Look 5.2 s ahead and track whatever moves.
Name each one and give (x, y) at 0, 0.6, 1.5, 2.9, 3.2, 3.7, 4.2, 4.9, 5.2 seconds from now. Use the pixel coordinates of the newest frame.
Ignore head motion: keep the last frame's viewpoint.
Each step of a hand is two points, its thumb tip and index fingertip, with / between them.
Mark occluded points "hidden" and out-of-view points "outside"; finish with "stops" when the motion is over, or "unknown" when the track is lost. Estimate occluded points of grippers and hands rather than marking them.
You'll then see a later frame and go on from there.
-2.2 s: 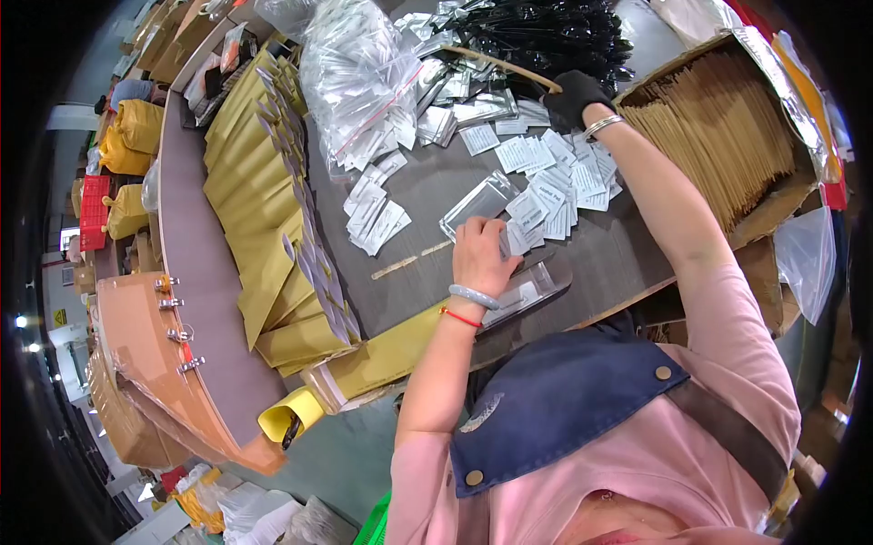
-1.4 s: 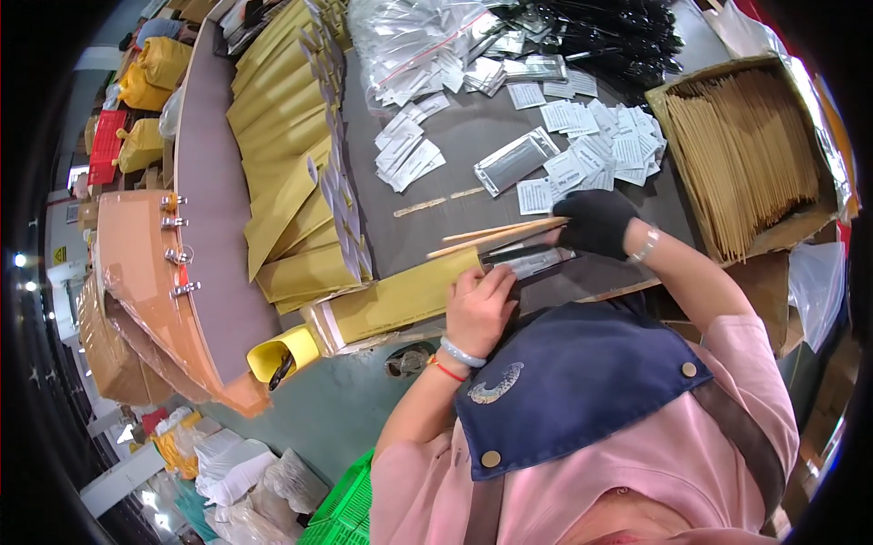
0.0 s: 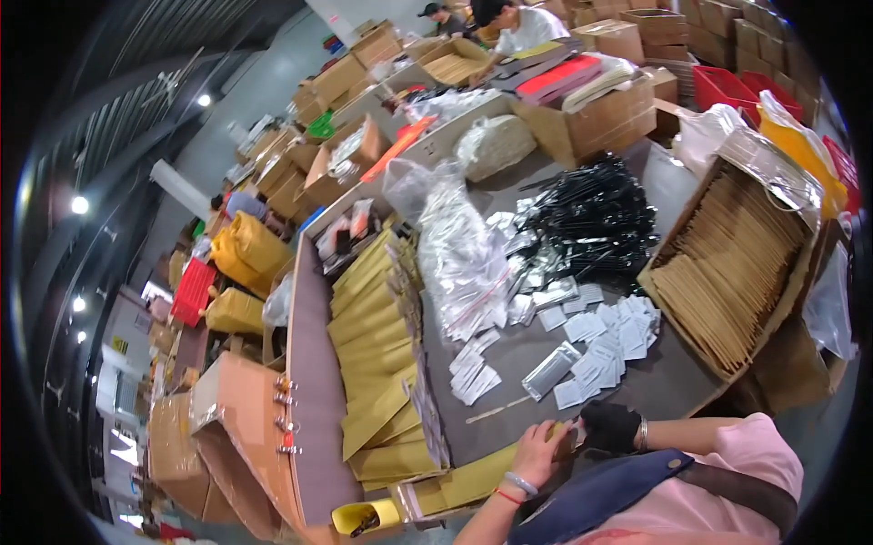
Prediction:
metal loading scoop: (576, 433) (583, 433) (592, 433) (595, 424) (598, 416) (600, 416) (602, 414) (603, 421) (600, 410)
yellow paper sleeve: (480, 476) (485, 472) (482, 466) (445, 469) (403, 452) (372, 435) (374, 420) (369, 328) hidden
pile of yellow sleeves: (379, 347) (379, 347) (379, 347) (379, 347) (379, 347) (379, 347) (377, 341) (370, 280) (375, 317)
left hand: (561, 450)/(570, 422) (565, 458)/(578, 437) (561, 454)/(564, 450) (508, 455)/(507, 450) (475, 451)/(477, 441) (429, 455)/(429, 425) (447, 439)/(396, 394) (424, 359)/(379, 318) (452, 453)/(413, 419)
right hand: (582, 443)/(582, 427) (594, 438)/(587, 421) (601, 446)/(599, 416) (622, 434)/(628, 407) (625, 430)/(626, 398) (627, 427)/(625, 392) (628, 425)/(627, 391) (626, 432)/(628, 399) (626, 423)/(628, 389)

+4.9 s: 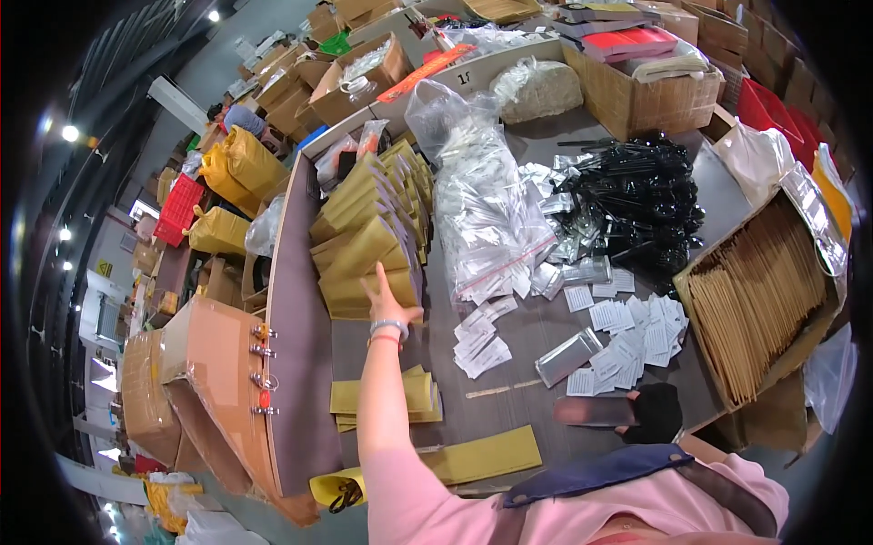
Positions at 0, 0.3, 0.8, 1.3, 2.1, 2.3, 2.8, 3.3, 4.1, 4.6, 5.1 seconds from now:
metal loading scoop: (599, 411) (598, 401) (609, 406) (609, 406) (593, 403) (587, 414) (577, 423) stops
yellow paper sleeve: (475, 458) (475, 458) (475, 458) (452, 453) (459, 457) (459, 458) (462, 468) (479, 461) stops
pile of yellow sleeves: (371, 218) (373, 263) stops
pair of wooden chopsticks: hidden hidden hidden hidden hidden hidden hidden hidden hidden (660, 214) (613, 218)
silver foil packet: (569, 357) (569, 357) (569, 357) (569, 357) (569, 357) (569, 357) (569, 357) (569, 357) (567, 344) (583, 420) (579, 426)
narrow white packet: hidden hidden hidden hidden hidden hidden hidden (487, 343) (562, 345) (577, 419) (574, 428)
left hand: (420, 314)/(375, 262) (440, 423)/(401, 381) (445, 383)/(411, 358) (517, 460)/(529, 422) (533, 428)/(499, 407) (530, 429)/(495, 409) (533, 434)/(494, 411) (510, 364)/(494, 342) (555, 368)/(548, 347) (566, 429)/(565, 413) (558, 392)/(568, 364)
right hand: (623, 431)/(633, 399) (625, 423)/(635, 389) (654, 372)/(664, 340) (685, 251)/(684, 232) (617, 427)/(621, 393) (619, 431)/(618, 397) (611, 436)/(605, 402) (622, 389)/(629, 356) (765, 311)/(770, 302) (688, 250)/(690, 232) (654, 233)/(654, 221)

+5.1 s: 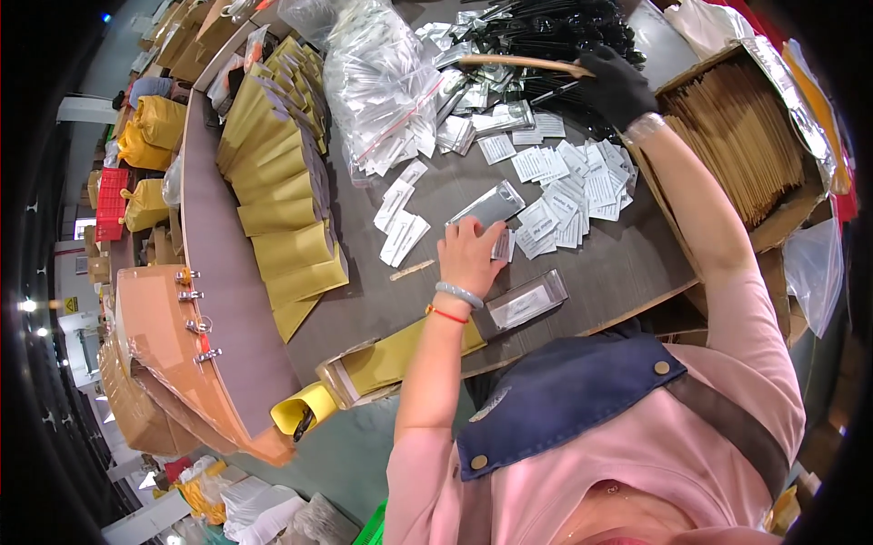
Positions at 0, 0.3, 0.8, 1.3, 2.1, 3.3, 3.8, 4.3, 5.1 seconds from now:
metal loading scoop: (520, 304) (520, 304) (520, 304) (520, 304) (523, 286) (530, 297) stops
yellow paper sleeve: (402, 354) (402, 354) (402, 354) (410, 352) (379, 339) (323, 316) stops
pair of wooden chopsticks: (525, 61) (639, 82) (571, 200) (514, 307) hidden hidden hidden hidden hidden
wrapped black spoon: (559, 90) (588, 138) (536, 276) (513, 291) hidden hidden hidden hidden hidden
silver foil packet: (487, 210) (487, 210) (487, 210) (487, 210) (487, 210) (487, 210) (492, 210) (488, 211) (490, 230)
square white sachet: (501, 245) (501, 254) (525, 303) hidden hidden hidden hidden hidden hidden
narrow white packet: hidden hidden hidden hidden (400, 241) (412, 229) (492, 210) (488, 213) (490, 232)
left hand: (497, 264)/(500, 229) (500, 263)/(495, 242) (511, 343)/(511, 319) (494, 340)/(482, 299) (459, 320)/(469, 310) (405, 235)/(403, 239) (491, 242)/(473, 211) (482, 238)/(473, 223) (481, 249)/(475, 235)
right hand: (581, 75)/(578, 62) (629, 141)/(626, 142) (577, 259)/(576, 262) (564, 298)/(542, 284) (559, 301)/(555, 253) (673, 188)/(680, 165) (724, 202)/(731, 188) (734, 188)/(741, 180) (726, 185)/(734, 182)

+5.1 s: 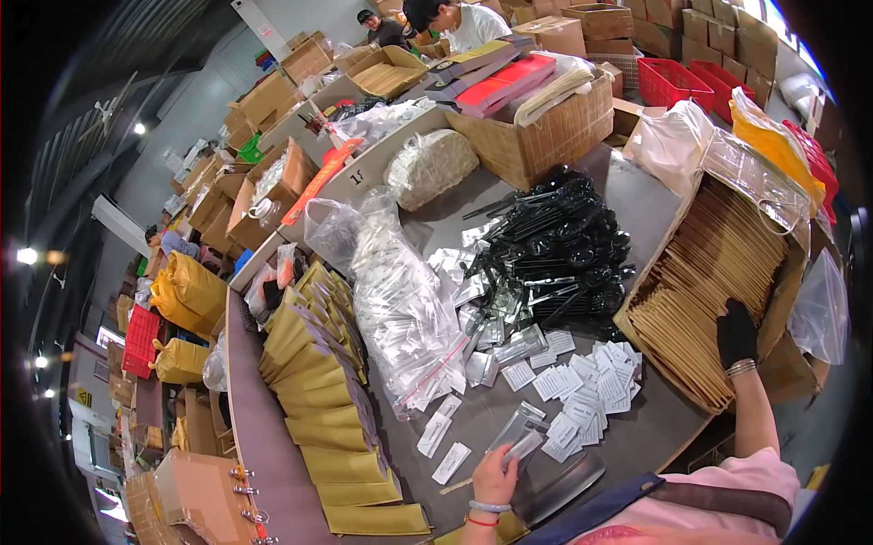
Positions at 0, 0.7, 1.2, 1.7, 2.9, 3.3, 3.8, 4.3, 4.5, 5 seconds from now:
pair of wooden chopsticks: hidden (694, 271) (561, 286) (553, 289) (550, 278) (601, 318) (583, 395) (563, 488) (553, 494) (565, 480)
wrapped black spoon: hidden hidden hidden hidden hidden (586, 379) (564, 473) (554, 480) (543, 485) hidden
silver foil packet: (522, 444) (568, 485) (564, 494) (564, 494) (564, 494) (564, 494) (560, 489) (554, 499) hidden hidden
square white sachet: hidden hidden hidden hidden (567, 435) (564, 490) (564, 486) hidden hidden hidden
narrow white packet: (522, 446) (565, 488) (556, 501) (556, 501) (556, 501) hidden hidden hidden hidden hidden
left hand: (516, 458)/(510, 447) (548, 498)/(548, 478) (561, 420)/(556, 393) (564, 400)/(555, 369) (569, 455)/(559, 426) (555, 509)/(550, 493) (558, 518)/(554, 500) (527, 523)/(503, 501) (542, 520)/(523, 498) (552, 505)/(539, 479)
right hand: (723, 312)/(729, 301) (721, 308)/(726, 295) (616, 282)/(609, 266) (596, 271)/(592, 259) (604, 269)/(604, 263) (628, 365)/(629, 365) (599, 442)/(602, 439) (609, 461)/(591, 454) (579, 479)/(562, 473) (585, 472)/(583, 464)

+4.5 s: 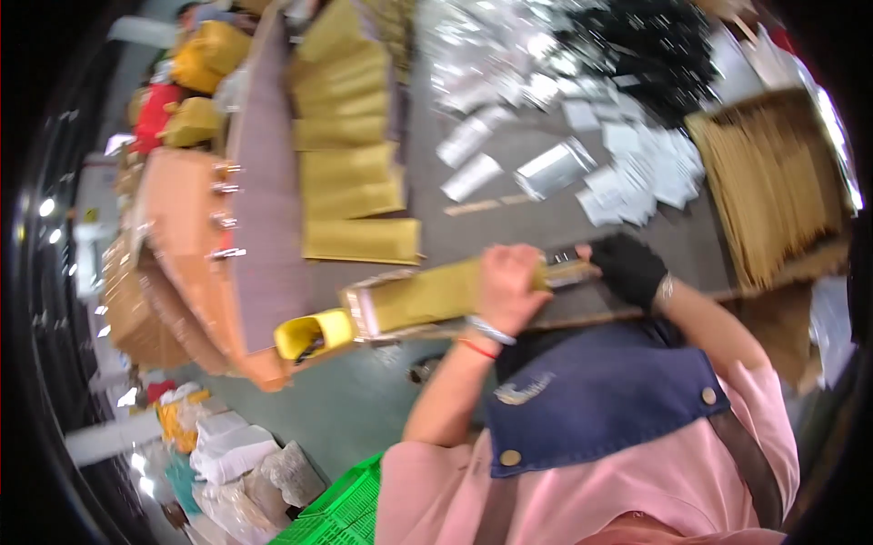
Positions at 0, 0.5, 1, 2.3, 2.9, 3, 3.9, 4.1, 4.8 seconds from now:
metal loading scoop: (566, 266) (566, 266) (584, 267) (574, 265) (587, 262) stops
yellow paper sleeve: (450, 292) (466, 289) (462, 285) (368, 228) stops
yellow paper sleeve: hidden hidden hidden (451, 278) (483, 265) stops
pair of wooden chopsticks: hidden hidden hidden hidden hidden hidden (668, 52) (648, 68) (625, 147)
silver foil packet: (554, 169) (554, 169) (554, 169) (554, 169) (554, 169) (554, 169) (575, 273) stops
square white sachet: hidden hidden hidden hidden hidden hidden (603, 192) (598, 201) (564, 272)
narrow white packet: (471, 177) (471, 177) (471, 177) (471, 177) (474, 168) (498, 163) (588, 262) stops
left hand: (543, 299)/(538, 256) (558, 289)/(561, 244) (561, 285)/(575, 242) (530, 276)/(482, 235) (467, 189)/(461, 185) (483, 176)/(474, 173) (564, 271)/(565, 247) (596, 226)/(588, 189) (549, 298)/(558, 258)
right hand: (598, 270)/(584, 253) (602, 270)/(604, 259) (587, 277)/(587, 249) (553, 292)/(549, 250) (780, 224)/(790, 220) (779, 226)/(788, 224) (705, 107)/(708, 93) (687, 89)/(686, 79) (662, 203)/(659, 200)

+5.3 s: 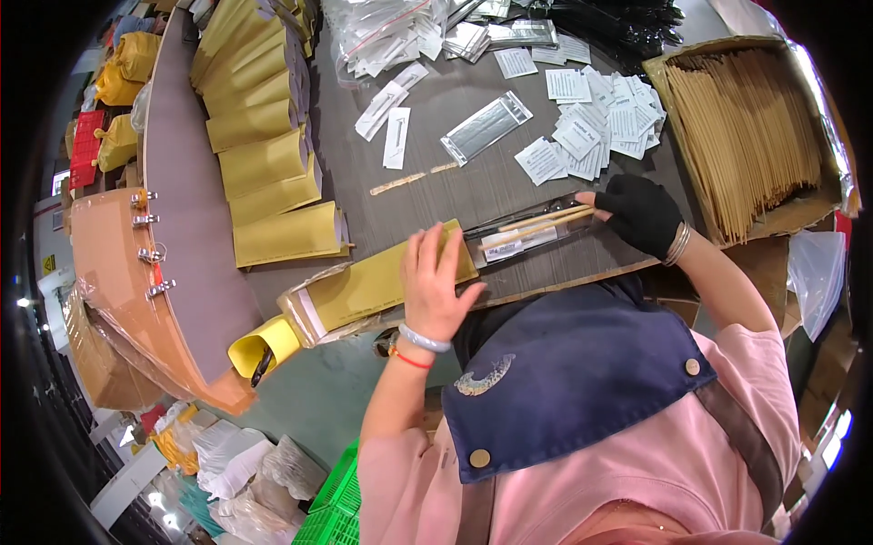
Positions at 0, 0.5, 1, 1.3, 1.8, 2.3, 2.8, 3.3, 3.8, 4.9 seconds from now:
metal loading scoop: (525, 229) (525, 229) (537, 223) (542, 218) (490, 239) (512, 229) stops
yellow paper sleeve: (382, 279) (412, 269) (368, 277) (282, 227) stops
pair of wooden chopsticks: hidden hidden hidden hidden hidden hidden hidden (579, 19) (609, 1) (525, 195)
silver foil packet: (486, 128) (486, 128) (486, 128) (486, 128) (486, 128) (486, 128) (487, 126) (516, 226) (513, 223) (519, 233)
square white sachet: hidden hidden hidden (541, 164) (541, 164) (541, 164) (541, 164) (541, 164) (534, 160) (510, 242)
narrow white packet: (396, 138) (396, 138) (396, 138) (396, 138) (396, 138) (395, 136) (482, 127) (511, 227) (500, 226) hidden
left hand: (479, 284)/(462, 238) (506, 264)/(503, 211) (461, 253)/(482, 241) (456, 249)/(409, 212) (460, 254)/(408, 217) (394, 153)/(386, 147) (476, 148)/(461, 128) (496, 239)/(491, 212) (513, 179)/(501, 150) (503, 282)/(501, 249)
right hand: (595, 214)/(582, 199) (580, 226)/(575, 208) (573, 245)/(569, 189) (591, 237)/(590, 185) (494, 274)/(483, 226) (736, 180)/(747, 177) (739, 167)/(745, 162) (614, 49)/(624, 39) (653, 43)/(655, 37) (565, 215)/(563, 193)

